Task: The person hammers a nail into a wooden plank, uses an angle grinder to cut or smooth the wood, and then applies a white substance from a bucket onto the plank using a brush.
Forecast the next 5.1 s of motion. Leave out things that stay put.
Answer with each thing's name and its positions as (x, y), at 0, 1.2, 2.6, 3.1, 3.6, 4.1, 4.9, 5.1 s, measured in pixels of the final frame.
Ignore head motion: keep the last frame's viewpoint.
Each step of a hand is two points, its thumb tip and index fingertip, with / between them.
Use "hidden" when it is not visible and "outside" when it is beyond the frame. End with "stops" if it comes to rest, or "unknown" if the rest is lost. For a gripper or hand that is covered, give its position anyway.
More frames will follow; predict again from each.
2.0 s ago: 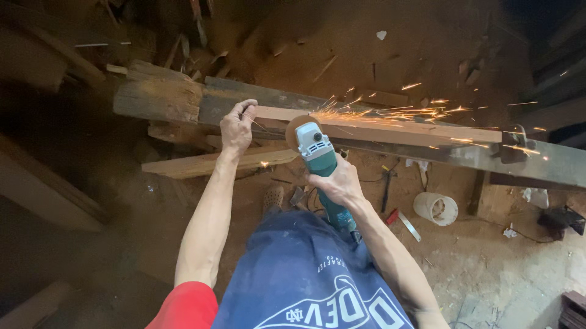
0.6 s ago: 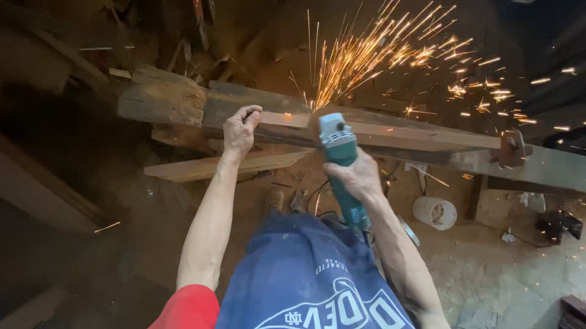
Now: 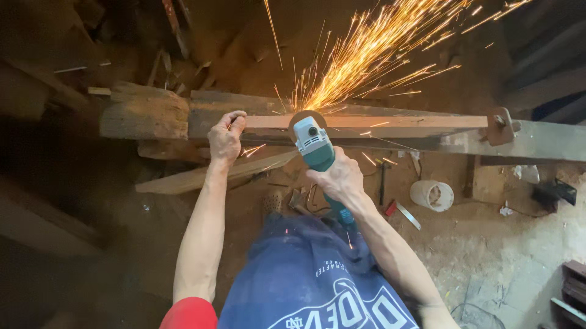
teal angle grinder: (320, 160) (432, 264) (470, 302) (425, 270) (421, 274) (428, 266) stops
white plastic bucket: (432, 196) (432, 196) (432, 196) (432, 196) (424, 223) (432, 255) (402, 252) (394, 262)
wooden glue spreading stick: hidden hidden hidden (439, 223) hidden hidden hidden (380, 239)
left hand: (242, 118)/(243, 115) (376, 279)/(377, 265) (441, 277)/(434, 271) (434, 233)/(417, 224) (423, 231)/(417, 226) (422, 259)/(418, 243) (412, 257)/(411, 244) (399, 266)/(399, 252)
right hand: (308, 173)/(329, 154) (446, 265)/(432, 251) (468, 299)/(462, 296) (413, 269)/(426, 271) (409, 277)/(419, 282) (424, 247)/(421, 252) (414, 265)/(412, 257) (403, 258)/(402, 254)

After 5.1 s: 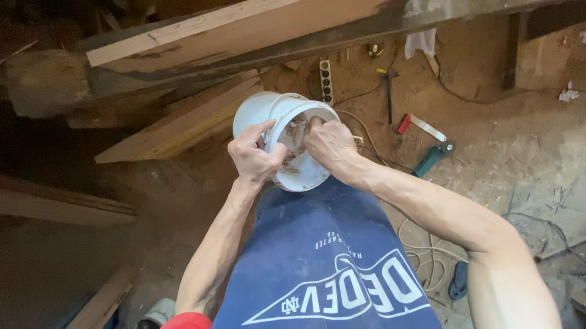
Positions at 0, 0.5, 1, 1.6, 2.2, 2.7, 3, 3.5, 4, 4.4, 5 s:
white plastic bucket: (287, 143) (314, 132) (427, 97) (439, 93) (412, 100) (427, 83) (452, 87) (529, 67) (552, 36) outside outside
wooden glue spreading stick: (328, 133) (362, 149) (384, 138) (411, 125) (397, 129) (394, 127) (392, 140) (442, 123) (475, 84) (517, 21) (513, 6)
wooden marking gauge: outside outside outside outside (435, 99) hidden hidden hidden hidden hidden hidden
left hand: (277, 141)/(271, 121) (293, 143)/(288, 121) (412, 114)/(413, 90) (409, 99)/(396, 91) (388, 112)/(376, 103) (404, 96)/(393, 87) (429, 96)/(423, 81) (488, 78)/(489, 58) (509, 34)/(505, 13) outside outside
right hand: (318, 138)/(319, 133) (333, 143)/(335, 142) (392, 126)/(387, 120) outside (458, 94)/(460, 99) (444, 75)/(444, 69) (432, 122)/(433, 119) (474, 97)/(462, 89) (573, 63)/(565, 56) outside outside

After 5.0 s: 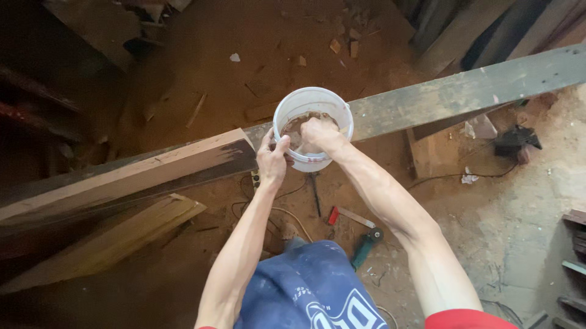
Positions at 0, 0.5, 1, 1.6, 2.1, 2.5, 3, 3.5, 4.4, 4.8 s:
white plastic bucket: (312, 128) (306, 138) (303, 119) stops
wooden glue spreading stick: (334, 149) (325, 142) (243, 163) (218, 151) (225, 144) (228, 142) (190, 153) (236, 133) (237, 135) (213, 145)
left hand: (285, 137)/(276, 126) (269, 136)/(262, 131) (215, 177)/(215, 172) (109, 165)/(96, 154) (116, 171)/(98, 155) (120, 173)/(98, 152) (122, 172)/(108, 151) (121, 169)/(106, 146) (120, 175)/(105, 150) (118, 175)/(104, 151)
right hand: (306, 146)/(310, 138) (333, 143)/(334, 141) (253, 173)/(253, 170) (223, 160)/(227, 155) (227, 157)/(231, 153) (233, 155)/(235, 150) (196, 166)/(198, 162) (236, 150)/(239, 147) (236, 149)/(241, 147) (217, 156)/(221, 153)

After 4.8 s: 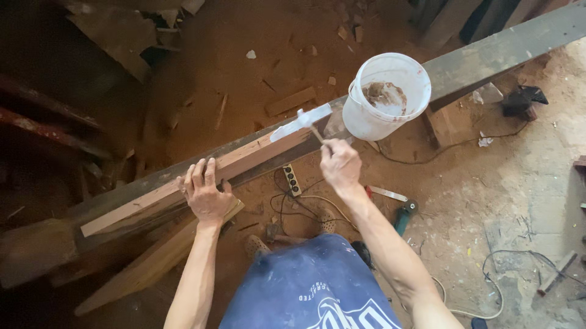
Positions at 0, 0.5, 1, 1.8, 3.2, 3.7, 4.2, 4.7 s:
wooden glue spreading stick: (318, 134) (280, 156) (298, 131) (285, 139) (260, 170) (285, 153) (269, 169) (253, 181)
left hand: (222, 181)/(212, 160) (222, 184)/(208, 164) (220, 184)/(209, 162) (222, 188)/(209, 165) (143, 238)/(130, 230) (142, 213)/(128, 204) (144, 218)/(134, 209) (139, 219)/(128, 210)
right hand: (325, 143)/(325, 141) (287, 168)/(287, 163) (311, 138)/(308, 135) (295, 142)/(294, 136) (262, 186)/(262, 175) (296, 161)/(291, 154) (275, 188)/(273, 178) (264, 193)/(260, 186)

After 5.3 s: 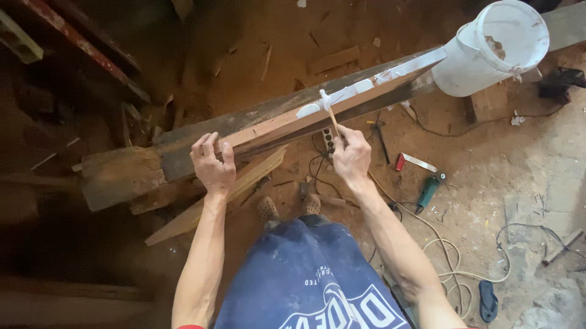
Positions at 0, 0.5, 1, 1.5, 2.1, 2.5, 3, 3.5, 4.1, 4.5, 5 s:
wooden glue spreading stick: (333, 120) (313, 137) (342, 116) (380, 104) (302, 136) (291, 146) (371, 95) (362, 83) (310, 112) (333, 131) (267, 156)
left hand: (226, 145)/(214, 135) (226, 144)/(215, 134) (229, 146)/(217, 135) (232, 148)/(194, 144) (243, 157)/(210, 140) (235, 149)/(214, 134) (236, 145)/(224, 135) (234, 150)/(222, 141) (229, 156)/(216, 145) (232, 155)/(220, 145) (226, 158)/(213, 145)
right hand: (334, 139)/(333, 129) (322, 146)/(314, 134) (346, 134)/(348, 122) (382, 119)/(380, 108) (311, 155)/(308, 142) (297, 161)/(290, 146) (376, 114)/(373, 103) (380, 101)/(369, 99) (319, 114)/(316, 112) (328, 142)/(332, 138) (269, 166)/(271, 160)

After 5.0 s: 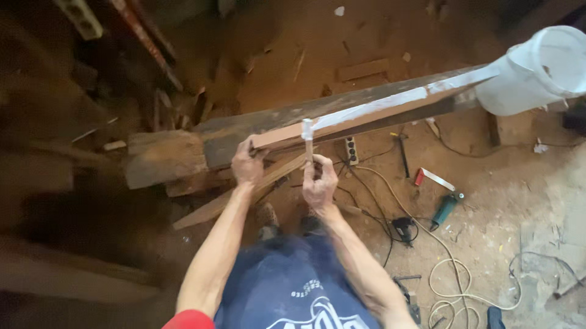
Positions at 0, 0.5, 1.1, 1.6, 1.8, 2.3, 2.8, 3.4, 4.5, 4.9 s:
wooden glue spreading stick: (309, 151) (306, 143) (265, 167) (265, 168) (282, 156) (370, 122) (330, 148) (304, 143) (265, 155) (251, 161)
right hand: (310, 160)/(313, 154) (308, 166)/(307, 150) (271, 184)/(267, 169) (275, 183)/(269, 168) (284, 177)/(281, 164) (377, 140)/(375, 127) (333, 167)/(332, 153) (304, 161)/(303, 155) (269, 181)/(269, 163) (268, 178)/(263, 158)

